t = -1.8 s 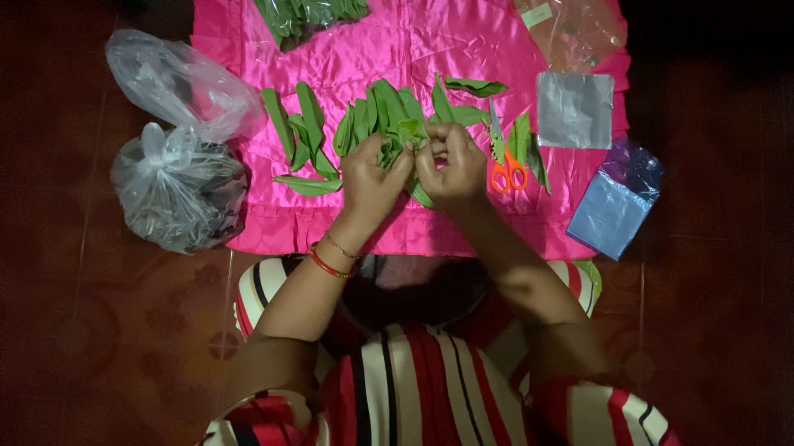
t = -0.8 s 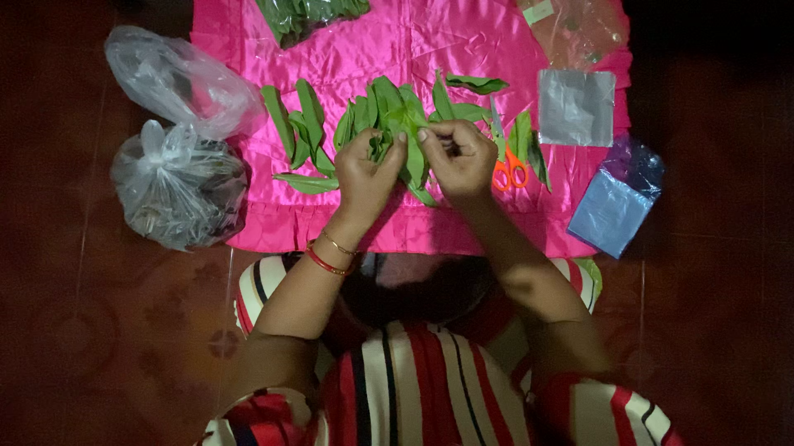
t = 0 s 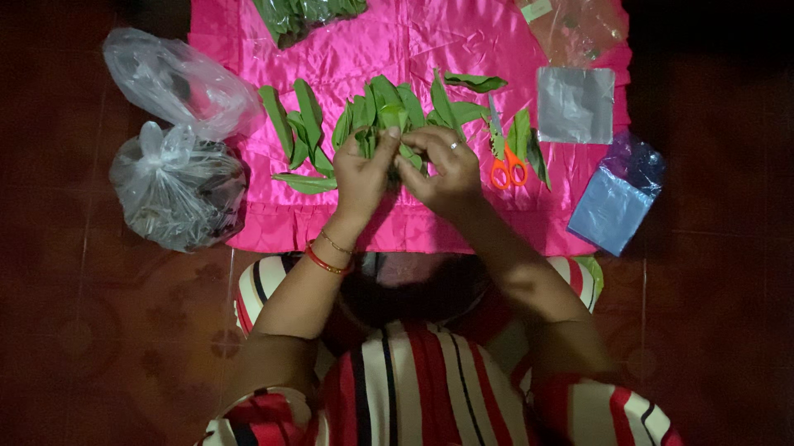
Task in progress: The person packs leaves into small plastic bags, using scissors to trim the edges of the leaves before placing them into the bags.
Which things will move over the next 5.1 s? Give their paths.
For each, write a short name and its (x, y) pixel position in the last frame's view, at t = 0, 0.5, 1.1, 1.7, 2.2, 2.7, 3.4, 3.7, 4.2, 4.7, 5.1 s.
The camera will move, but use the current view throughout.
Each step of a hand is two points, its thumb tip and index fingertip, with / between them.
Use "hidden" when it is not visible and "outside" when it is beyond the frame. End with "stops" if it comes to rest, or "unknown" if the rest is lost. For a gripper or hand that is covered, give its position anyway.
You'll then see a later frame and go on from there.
bundle of green leaves: (375, 144) (374, 146) (366, 150) (272, 116) (315, 127) (259, 114) (351, 152) (377, 159) (383, 157) (413, 158) (416, 159)
orange-handled scissors: (502, 151) (502, 151) (502, 151) (502, 151) (502, 151) (502, 151) (502, 151) (502, 151) (502, 151) (527, 152) (474, 171)
long green leaf: hidden hidden hidden (409, 183) (409, 183) (416, 160) (417, 152) (409, 172) (414, 165) (443, 178) (445, 180)
light green leaf: (397, 128) (373, 136) hidden hidden hidden hidden hidden hidden hidden hidden hidden
left hand: (392, 133)/(393, 143) (393, 127)/(393, 118) (360, 119)/(375, 140) (271, 90)/(286, 121) (343, 119)/(334, 132) (282, 98)/(286, 106) (375, 131)/(382, 124) (400, 144)/(414, 123) (406, 139)/(406, 142) (441, 154)/(440, 145) (444, 157)/(442, 151)
right hand: (402, 159)/(407, 140) (399, 164)/(400, 158) (389, 178)/(382, 159) (449, 149)/(450, 112) (424, 151)/(427, 118) (425, 167)/(427, 166) (433, 150)/(430, 144) (410, 166)/(398, 158) (498, 186)/(516, 186) (520, 182)/(532, 183) (475, 206)/(471, 197)

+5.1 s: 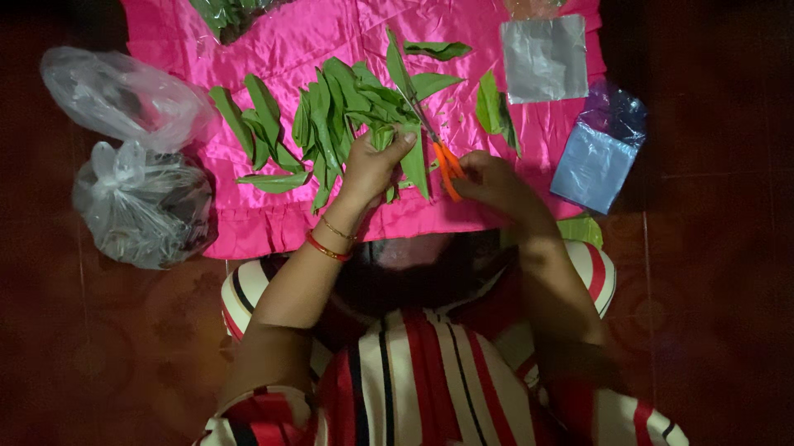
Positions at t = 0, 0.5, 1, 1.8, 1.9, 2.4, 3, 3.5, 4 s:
bundle of green leaves: (383, 144) (381, 145) (361, 141) (339, 141) (340, 139) stops
orange-handled scissors: (437, 149) (431, 150) (445, 128) (399, 133) stops
long green leaf: (414, 161) (410, 162) (399, 153) (376, 154) (377, 155) (383, 150) (382, 129) (386, 133) (390, 126)
curled dark green leaf: (438, 50) (438, 50) (438, 50) (440, 67) (437, 80) (430, 80) stops
left hand: (411, 137)/(410, 132) (409, 137)/(409, 131) (384, 128)/(389, 129) (362, 120)/(360, 136) (365, 119)/(358, 137) (365, 118)/(366, 130) (368, 123)/(366, 121) (369, 125)/(366, 122) (374, 128)/(374, 122)
right hand: (453, 183)/(450, 175) (448, 189)/(447, 182) (447, 164)/(442, 172) (457, 135)/(477, 128) (451, 124)/(457, 118) (382, 143)/(385, 137) (384, 138)/(395, 105) (397, 127)/(399, 110) (389, 126)/(391, 109)

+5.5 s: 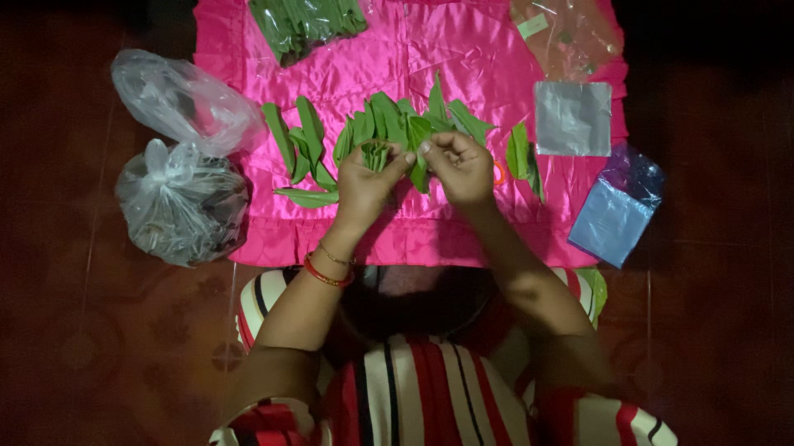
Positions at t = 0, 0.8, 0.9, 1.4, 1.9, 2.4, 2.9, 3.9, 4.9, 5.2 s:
bundle of green leaves: (375, 157) (377, 158) (378, 158) (375, 160) (377, 159) (378, 158) (380, 160) (377, 158) (401, 172) (411, 169)
long green leaf: (419, 151) (418, 157) (418, 157) (410, 155) (401, 146) hidden hidden hidden hidden hidden
left hand: (407, 157)/(397, 151) (407, 154)/(403, 153) (407, 156)/(400, 157) (406, 154)/(398, 152) (408, 154)/(399, 148) (405, 155)/(405, 156) (402, 149)/(400, 142) (390, 141)/(396, 147) (405, 140)/(409, 157) (413, 134)/(410, 161)
right hand: (427, 150)/(424, 143) (423, 152)/(427, 144) (424, 149)/(429, 144) (423, 160)/(421, 144) (417, 165)/(413, 141) (413, 167)/(414, 141) (407, 175)/(413, 142) (401, 177)/(405, 140) (556, 116)/(557, 121) (567, 117)/(566, 109)

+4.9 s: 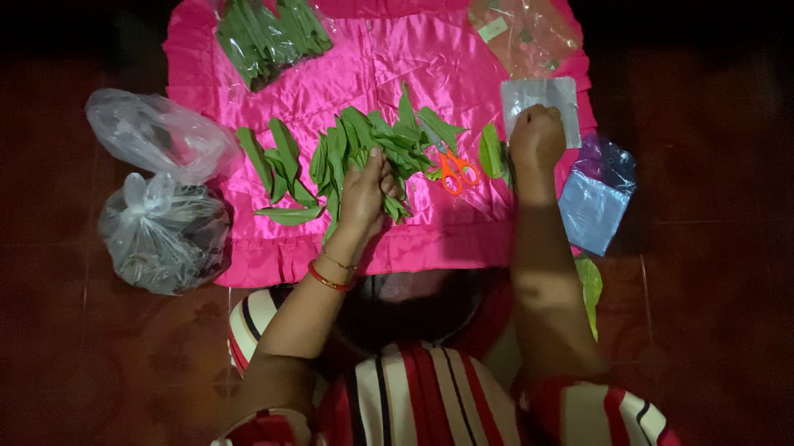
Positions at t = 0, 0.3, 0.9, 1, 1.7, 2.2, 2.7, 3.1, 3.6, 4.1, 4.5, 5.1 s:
bundle of green leaves: (376, 180) (385, 175) (475, 107) (478, 104) (482, 105) (462, 101) (450, 75) (409, 127) (339, 177) (334, 174) (319, 163) (350, 186)
small clear plastic bag: (541, 105) (538, 105) (564, 98) (559, 102) (555, 104) (652, 78) (605, 91) (479, 122) (368, 171) (334, 197) (344, 180) (357, 158)
left hand: (376, 149)/(382, 165) (382, 142)/(383, 168) (508, 100)/(497, 106) (501, 92)/(498, 97) (512, 84)/(491, 102) (490, 80)/(479, 90) (487, 64)/(467, 39) (429, 121)/(416, 124) (334, 174)/(334, 160) (350, 197)/(329, 176) (337, 172)/(317, 135) (361, 196)/(362, 182)
right hand: (527, 111)/(529, 116) (536, 110)/(535, 103) (516, 117)/(519, 106) (515, 122)/(515, 113) (544, 114)/(546, 95) (613, 81)/(624, 66) (599, 83)/(618, 59) (489, 120)/(484, 99) (384, 168)/(379, 143) (362, 184)/(355, 166) (371, 177)/(364, 174) (395, 156)/(391, 160)

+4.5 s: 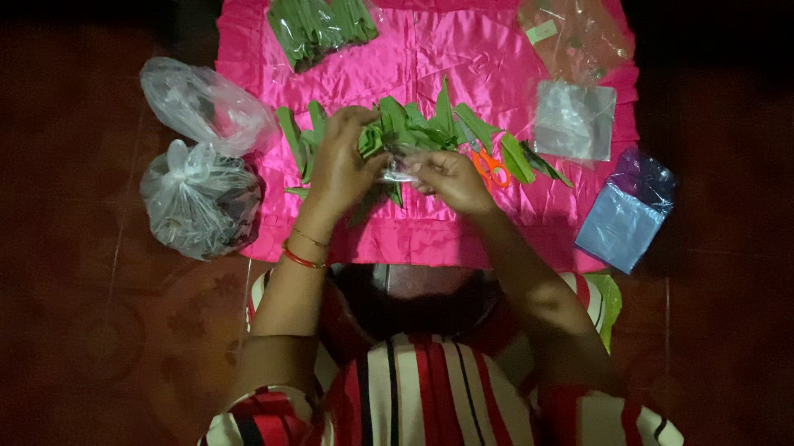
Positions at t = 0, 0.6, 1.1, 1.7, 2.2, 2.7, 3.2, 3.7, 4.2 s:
bundle of green leaves: (371, 146) (398, 173) (390, 162) (374, 166) (393, 177) (403, 175) (427, 146) stops
small clear plastic bag: (397, 165) (416, 144) (409, 138) (400, 132) (402, 127) (390, 124) (373, 137) (369, 127) (380, 139)
left hand: (386, 158)/(373, 117) (407, 185)/(410, 170) (413, 166)/(403, 161) (387, 139)/(394, 148) (388, 131)/(407, 136) (384, 138)/(385, 132) (352, 132)/(360, 123) (392, 173)/(400, 122) (382, 161)/(387, 115)
right hand: (414, 168)/(406, 165) (441, 151)/(436, 154) (421, 181)/(425, 171) (457, 153)/(434, 131) (403, 178)/(394, 182) (412, 176)/(407, 173) (438, 160)/(439, 147) (438, 164)/(441, 151) (445, 162)/(448, 151)

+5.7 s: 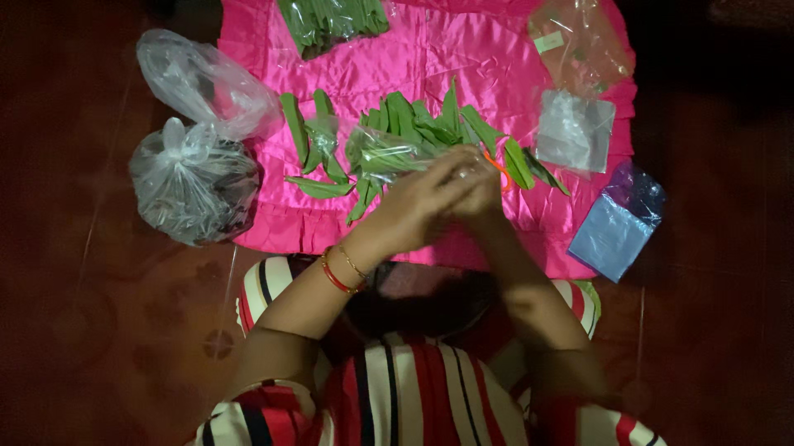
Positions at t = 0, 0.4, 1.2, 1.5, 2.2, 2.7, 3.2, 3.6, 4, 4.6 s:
bundle of green leaves: (399, 159) (400, 154) (398, 152) (412, 174) (431, 210) (431, 237) (430, 243) (430, 245) (433, 254) (428, 244)
small clear plastic bag: (395, 156) (425, 154) (423, 162) (455, 181) (437, 188) (445, 205) (446, 211) (450, 207) (446, 215) (438, 216)
left hand: (453, 214)/(486, 173) (455, 225)/(458, 138) (442, 200)/(479, 159) (441, 194)/(466, 147) (443, 168)/(462, 188) (463, 191)/(475, 211) (464, 198)/(466, 227) (460, 191)/(464, 225) (471, 197)/(487, 206) (458, 196)/(468, 200)
right hand: (437, 179)/(435, 162) (441, 171)/(442, 158) (463, 168)/(464, 152) (448, 187)/(447, 163) (462, 153)/(465, 149) (467, 145)/(472, 145) (459, 151)/(456, 159) (515, 126)/(507, 129) (470, 150)/(474, 156) (440, 174)/(436, 168)

